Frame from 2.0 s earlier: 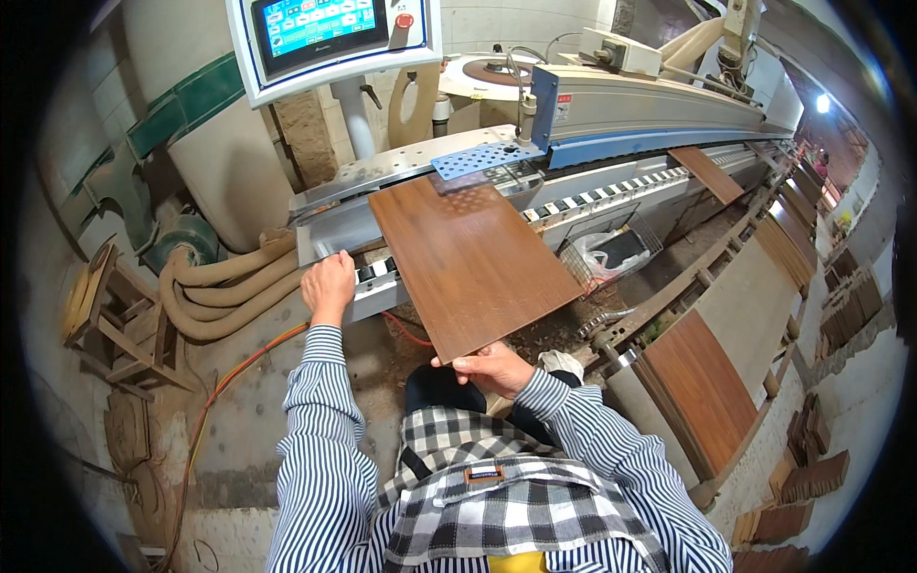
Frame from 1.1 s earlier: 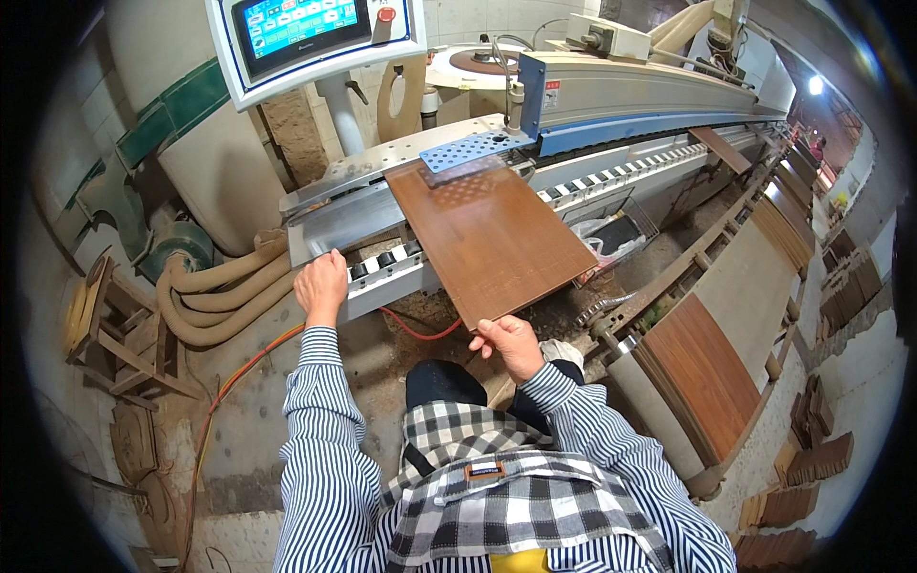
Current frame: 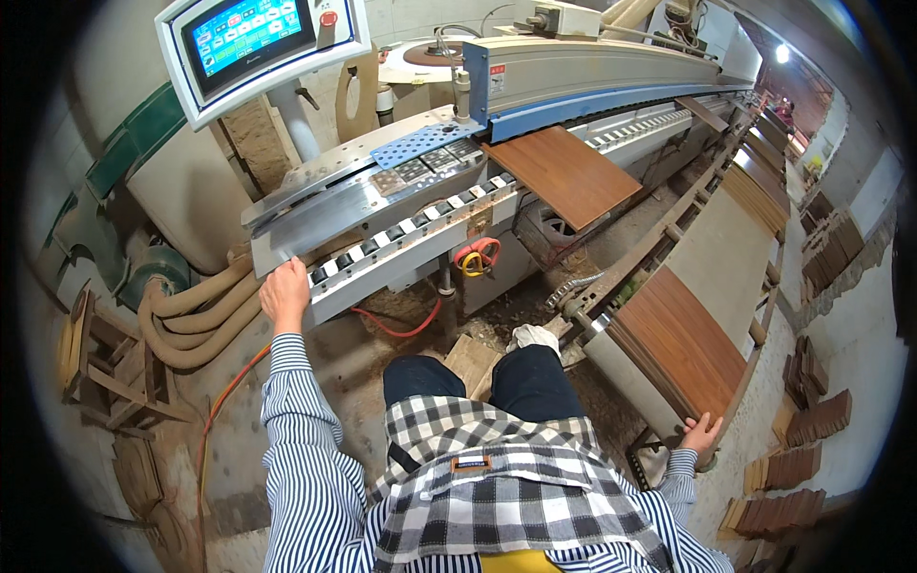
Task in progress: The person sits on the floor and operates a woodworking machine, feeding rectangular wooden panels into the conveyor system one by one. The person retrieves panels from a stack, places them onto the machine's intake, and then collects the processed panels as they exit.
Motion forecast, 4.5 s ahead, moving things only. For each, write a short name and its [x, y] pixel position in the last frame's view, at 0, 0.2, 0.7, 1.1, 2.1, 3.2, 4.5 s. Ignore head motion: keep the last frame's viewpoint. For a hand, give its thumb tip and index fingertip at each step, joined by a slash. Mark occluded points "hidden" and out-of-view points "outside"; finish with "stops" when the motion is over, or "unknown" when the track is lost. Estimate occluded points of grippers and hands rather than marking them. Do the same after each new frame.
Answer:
brown wooden panel: [683, 341] [685, 342] [672, 342] [649, 330] [413, 252] [459, 217] [649, 124]
brown wooden panel: hidden hidden [717, 363] [717, 363] [717, 363] [717, 363] [676, 341]
right hand: [709, 411]/[719, 414] [715, 415]/[720, 417] [660, 416]/[659, 415] [649, 402]/[651, 389] [415, 350]/[402, 340] [487, 291]/[482, 303] [686, 419]/[686, 419]

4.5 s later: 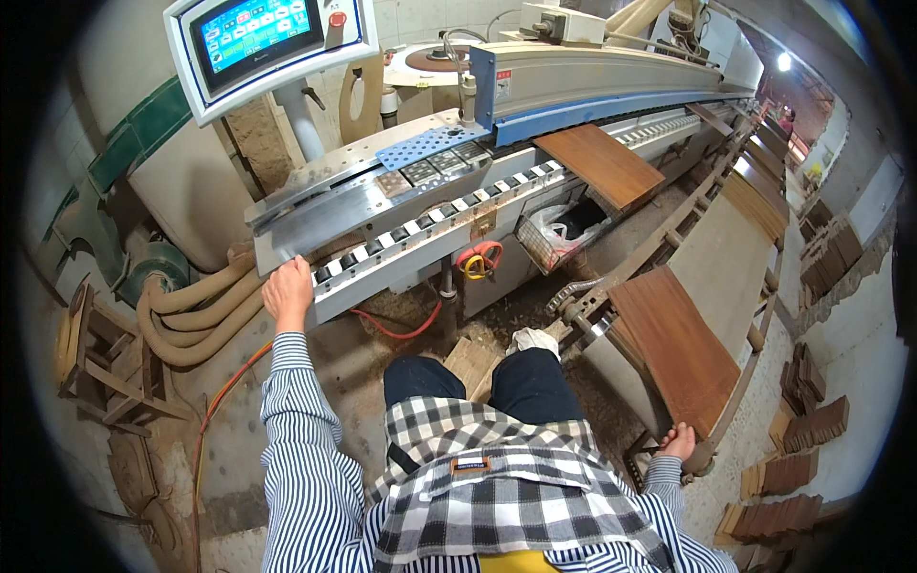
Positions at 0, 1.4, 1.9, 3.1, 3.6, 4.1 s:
brown wooden panel: [675, 345] [389, 257] [361, 242] [669, 120] stops
right hand: [684, 423]/[684, 423] [451, 345]/[434, 337] [406, 343]/[395, 347] [571, 274]/[560, 282] [705, 419]/[714, 420] [703, 425]/[710, 427]

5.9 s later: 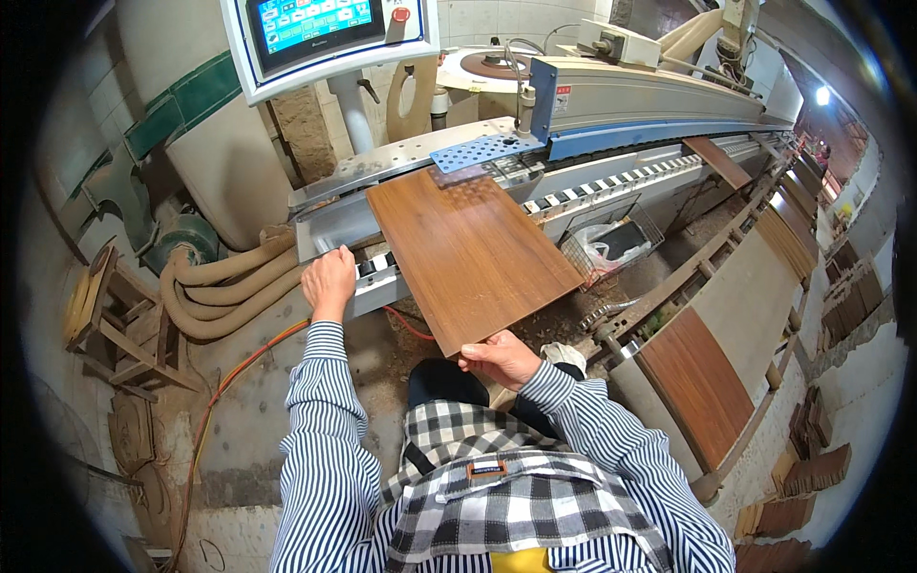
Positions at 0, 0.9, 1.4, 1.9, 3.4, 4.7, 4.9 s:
brown wooden panel: [471, 255] [523, 232] [749, 159] stops
brown wooden panel: [696, 382] [696, 382] [696, 382] [696, 382] [600, 285] [499, 241] [522, 235]
right hand: [467, 345]/[456, 338] [526, 304]/[521, 317] [618, 316]/[612, 311] [714, 453]/[720, 457] [631, 380]/[628, 371] [486, 324]/[477, 331] [516, 310]/[512, 321]

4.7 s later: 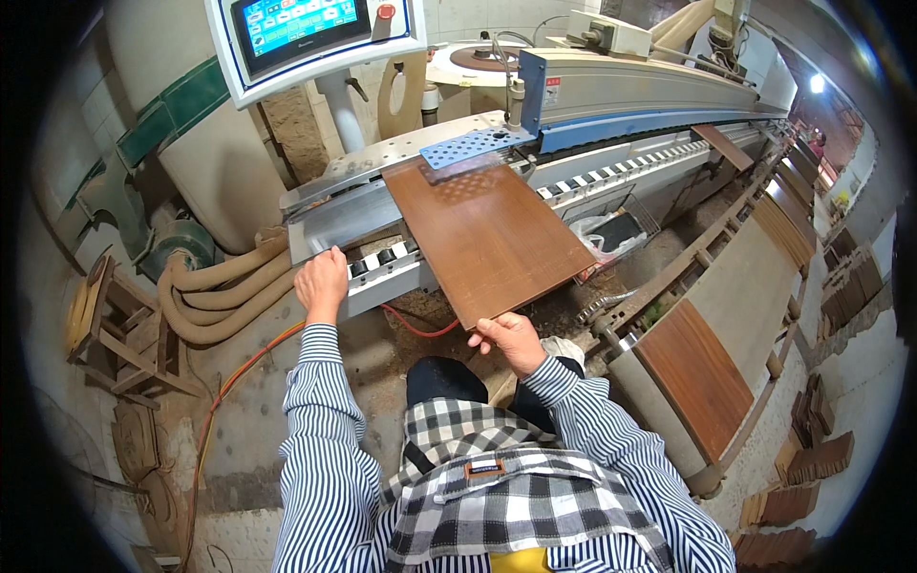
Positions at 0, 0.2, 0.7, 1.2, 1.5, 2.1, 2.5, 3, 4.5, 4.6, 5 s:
brown wooden panel: [486, 238] [509, 230] [745, 145] stops
brown wooden panel: [695, 375] [695, 375] [695, 375] [695, 375] [698, 375] [694, 371] [644, 304] [474, 261] [557, 215] [709, 154] [709, 154]
right hand: [482, 321]/[473, 328] [512, 306]/[508, 317] [624, 310]/[616, 308] [715, 447]/[720, 450] [691, 451]/[690, 453] [672, 433]/[674, 426] [664, 402]/[662, 387] [492, 349]/[475, 338] [571, 279]/[559, 289] [613, 304]/[604, 305] [708, 441]/[719, 445]

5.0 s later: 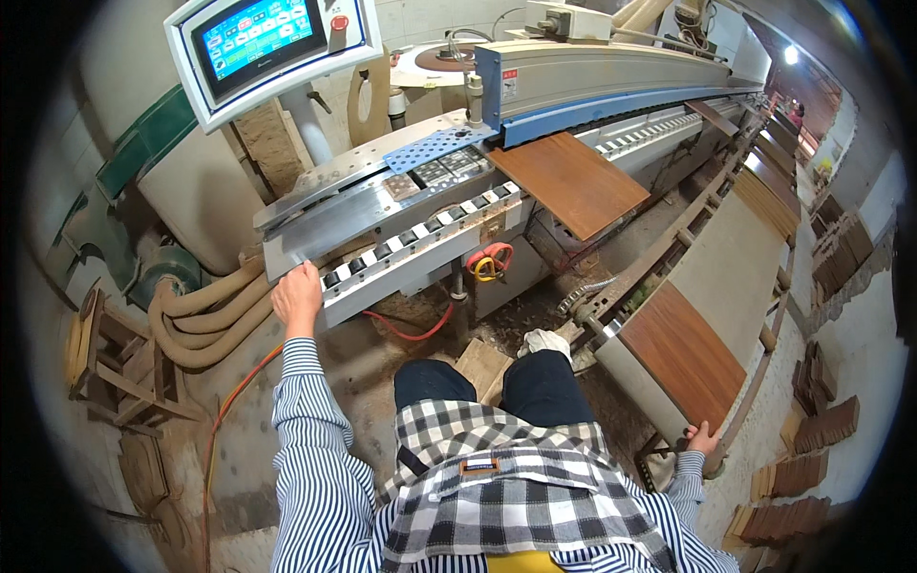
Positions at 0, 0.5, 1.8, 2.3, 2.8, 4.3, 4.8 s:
brown wooden panel: [683, 357] [678, 356] [522, 255] [417, 255] [421, 247] [634, 156] [634, 156]
right hand: [706, 421]/[718, 424] [690, 434]/[688, 433] [593, 333]/[586, 319] [432, 341]/[420, 341] [431, 334]/[423, 341] [707, 425]/[717, 428] [679, 437]/[675, 438]

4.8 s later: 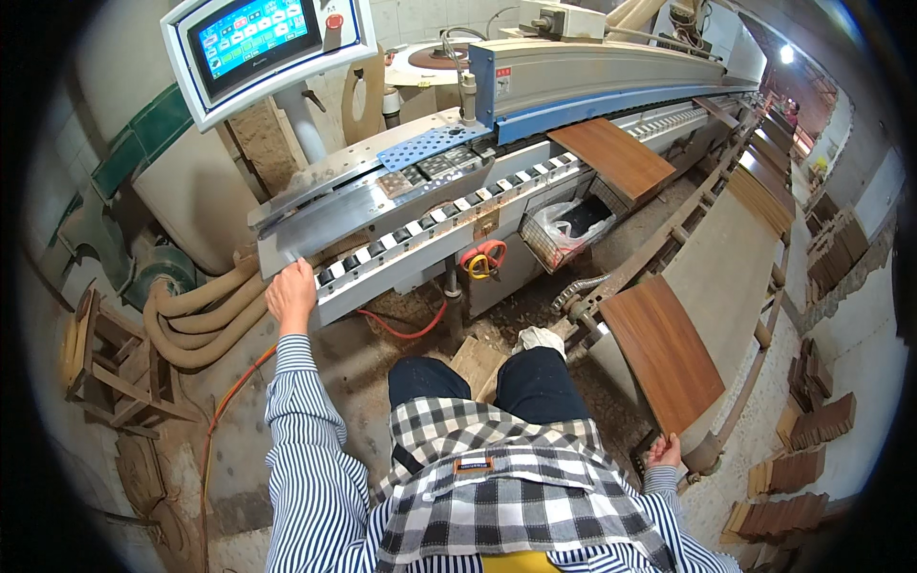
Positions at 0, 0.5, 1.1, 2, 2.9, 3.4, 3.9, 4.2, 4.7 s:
brown wooden panel: [663, 351] [670, 339] [468, 241] [433, 238] [519, 203] [640, 162] stops
left hand: [302, 260]/[299, 274] [302, 260]/[300, 274] [304, 258]/[302, 274] [304, 260]/[302, 275] [304, 258]/[301, 273] [291, 261]/[286, 275] [279, 259]/[270, 274] [286, 260]/[276, 281] [286, 267]/[277, 285]
right hand: [675, 433]/[671, 434] [694, 412]/[690, 403] [524, 312]/[512, 305] [442, 323]/[431, 327] [534, 268]/[529, 283] [569, 370]/[563, 382] [552, 353]/[545, 351] [539, 363]/[529, 362] [555, 355]/[555, 355]

